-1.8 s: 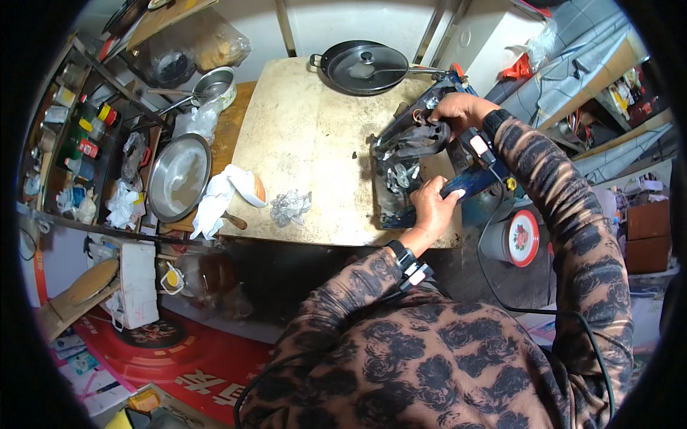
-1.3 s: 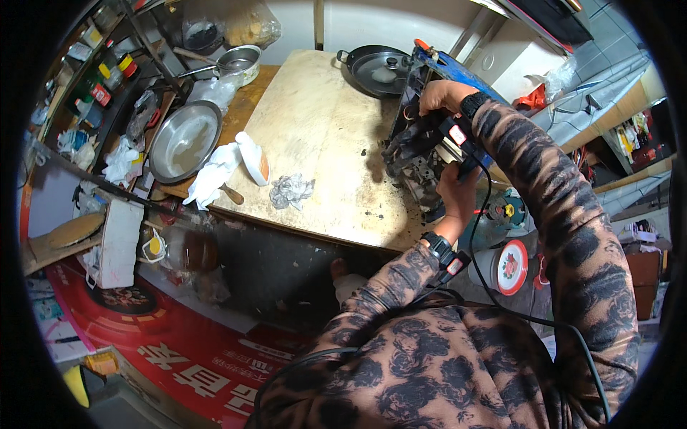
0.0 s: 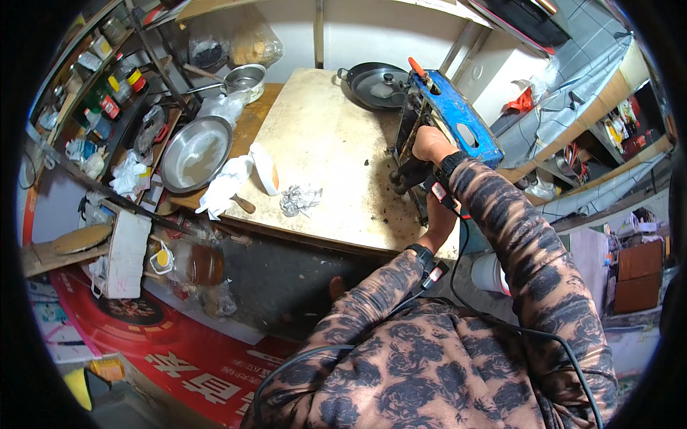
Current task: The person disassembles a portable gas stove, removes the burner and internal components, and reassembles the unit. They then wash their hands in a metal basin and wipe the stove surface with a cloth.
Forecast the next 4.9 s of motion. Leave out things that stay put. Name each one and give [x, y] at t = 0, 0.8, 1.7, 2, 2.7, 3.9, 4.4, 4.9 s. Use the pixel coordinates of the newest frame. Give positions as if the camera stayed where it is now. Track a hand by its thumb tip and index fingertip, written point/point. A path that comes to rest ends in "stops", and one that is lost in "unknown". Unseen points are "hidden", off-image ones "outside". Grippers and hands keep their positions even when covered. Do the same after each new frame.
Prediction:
blue portable gas stove: [442, 134] [448, 132] [448, 135] [445, 136] [446, 139] [449, 175] [403, 194] [377, 194]
dark cast-iron burner: [411, 169] [410, 169] [412, 169] [408, 168] [408, 169] [418, 168] [412, 178] [401, 192]
left hand: [456, 197]/[451, 189] [449, 201]/[453, 190] [452, 199]/[452, 188] [445, 204]/[448, 190] [441, 205]/[448, 193] [438, 210]/[447, 202] [377, 220]/[384, 209] [343, 210]/[344, 210]
right hand: [419, 150]/[421, 147] [421, 147]/[423, 144] [423, 149]/[424, 145] [419, 147]/[421, 146] [425, 149]/[430, 148] [437, 153]/[446, 159] [428, 174]/[429, 176] [425, 196]/[419, 199]

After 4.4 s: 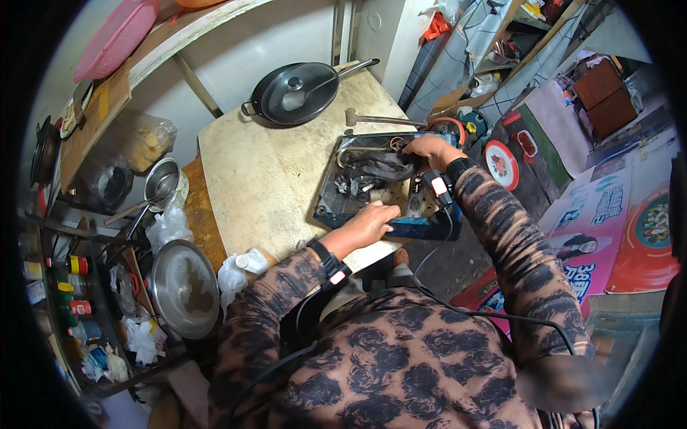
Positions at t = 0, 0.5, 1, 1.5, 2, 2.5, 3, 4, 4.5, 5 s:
blue portable gas stove: [389, 184] [367, 200] [368, 201] [368, 203] [370, 200] [375, 190] [381, 177] [438, 165] [420, 148] [406, 137]
dark cast-iron burner: [386, 165] [385, 184] [375, 218] [377, 209] [377, 210] [385, 189] [393, 171] hidden hidden [390, 152]
left hand: [391, 230]/[392, 218] [355, 240]/[356, 240] [345, 248]/[349, 243] [365, 271]/[366, 272] [357, 263]/[371, 255] [359, 233]/[371, 225] [370, 194]/[374, 193] [435, 174]/[435, 182] [457, 139]/[440, 139] [454, 102]/[436, 106]
right hand: [400, 153]/[400, 153] [409, 174]/[404, 179] [396, 210]/[394, 215] [398, 196]/[396, 201] [397, 198]/[393, 202] [408, 179]/[399, 185] [416, 165]/[406, 171] [422, 172]/[419, 176] [423, 136]/[417, 142] [425, 108]/[415, 114]

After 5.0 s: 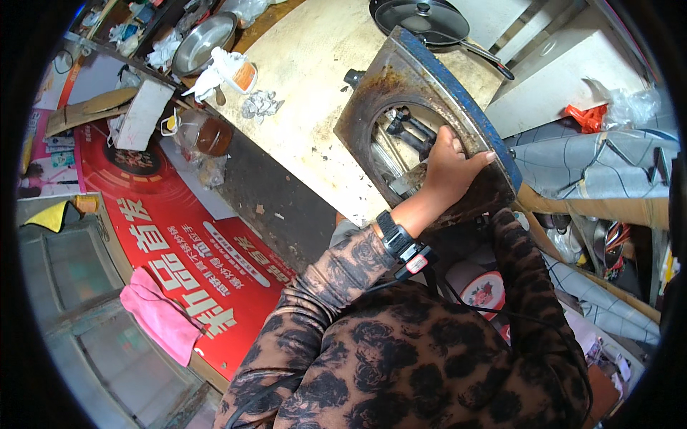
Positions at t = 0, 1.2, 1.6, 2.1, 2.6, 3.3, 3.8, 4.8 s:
blue portable gas stove: [425, 131] [408, 143] [419, 139] [426, 136] [420, 134] [408, 126] [366, 104] [337, 105]
dark cast-iron burner: [410, 131] [381, 154] [383, 150] [373, 136] [373, 143] [370, 143] [363, 166] [359, 161]
left hand: [491, 157]/[472, 135] [470, 116]/[453, 111] [463, 196]/[449, 144] [435, 195]/[436, 153] [426, 202]/[431, 153] [413, 212]/[413, 158] [330, 177]/[314, 124] [299, 192]/[276, 144]
right hand: [486, 150]/[473, 142] [433, 165]/[422, 161] [438, 165]/[425, 157] [433, 157]/[423, 156] [430, 173]/[421, 168] [421, 183]/[411, 176] [390, 174]/[382, 169] [384, 183]/[371, 181]

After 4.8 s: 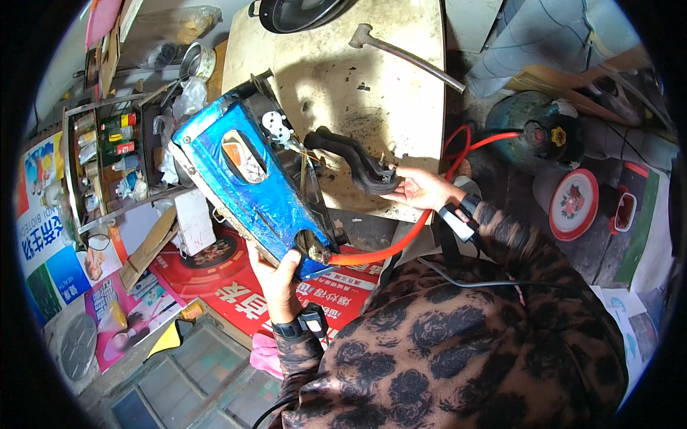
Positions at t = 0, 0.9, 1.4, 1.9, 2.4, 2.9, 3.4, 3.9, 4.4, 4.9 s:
blue portable gas stove: [255, 182] [308, 153] [310, 153] [333, 146] [358, 145] [355, 146] [350, 146] [329, 144] [310, 146] [309, 147]
dark cast-iron burner: [356, 163] [376, 158] [386, 152] [396, 146] [395, 134] [394, 121] [387, 122] [343, 115] [326, 115] [329, 109]
left hand: [294, 252]/[260, 222] [341, 247]/[299, 204] [347, 241]/[303, 199] [359, 232]/[320, 186] [383, 231]/[350, 184] [412, 238]/[392, 192] [402, 237]/[379, 187] [372, 222]/[335, 167] [357, 220]/[318, 163] [359, 211]/[318, 158]
right hand: [393, 166]/[381, 171] [399, 183]/[383, 186] [407, 176]/[389, 176] [420, 183]/[406, 188] [413, 159]/[424, 158] [434, 156]/[431, 137] [430, 137]/[426, 128] [412, 131]/[409, 127] [396, 120]/[392, 116] [396, 111]/[394, 109]

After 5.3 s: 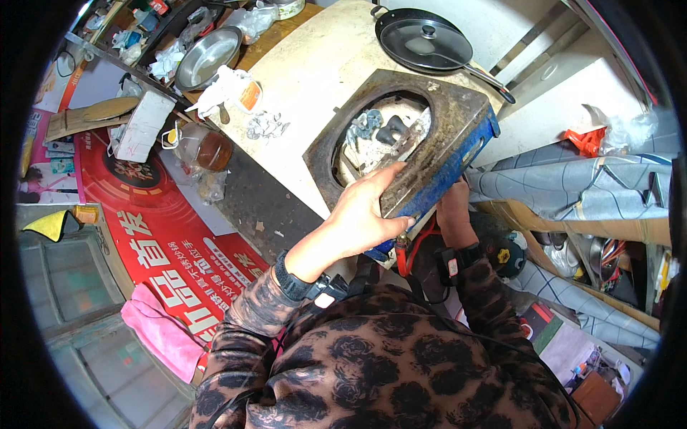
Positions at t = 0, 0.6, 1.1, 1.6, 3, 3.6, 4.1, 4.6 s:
blue portable gas stove: [399, 152] [411, 153] [407, 156] [407, 156] [380, 169] stops
dark cast-iron burner: [394, 132] [426, 168] [388, 139] [388, 133] [384, 169] [381, 175] [379, 173] [379, 168]
left hand: [407, 222]/[400, 163] [393, 214]/[385, 156] [414, 227]/[410, 175] [416, 224]/[411, 171] [377, 183]/[374, 173] [380, 178]/[380, 185] [377, 179]/[376, 186] [381, 174]/[379, 181]
right hand: [440, 167]/[435, 164] [425, 167]/[423, 169] [432, 175]/[426, 170] [431, 164]/[431, 159] [398, 185]/[396, 175] [393, 185]/[391, 177] [395, 186]/[392, 176] [407, 180]/[392, 176]

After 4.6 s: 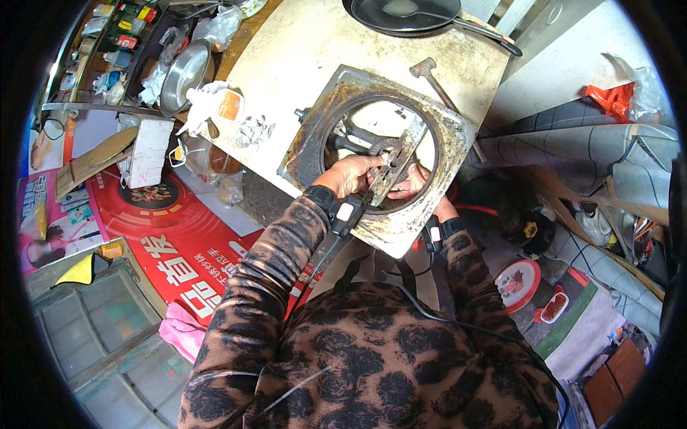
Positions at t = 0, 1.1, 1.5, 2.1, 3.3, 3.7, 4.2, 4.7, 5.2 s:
blue portable gas stove: [378, 157] [377, 156] [376, 156] [376, 156] [375, 161] [374, 162] [371, 161] [399, 167] [399, 165]
dark cast-iron burner: [379, 152] [385, 146] [382, 138] [373, 134] [374, 146] [374, 143] [359, 138] [325, 134] [319, 140]
left hand: [383, 159]/[383, 166] [388, 147]/[388, 157] [377, 135]/[383, 143] [360, 132]/[371, 139] [362, 143]/[371, 148] [362, 139]/[371, 145] [344, 135]/[358, 142] [308, 137]/[327, 138] [309, 140]/[329, 143]
right hand: [411, 161]/[397, 158] [440, 183]/[428, 175] [439, 187]/[432, 173] [441, 184]/[429, 174] [442, 179]/[437, 175] [440, 179]/[436, 173] [430, 172]/[429, 168] [406, 183]/[432, 174] [401, 191]/[434, 176]

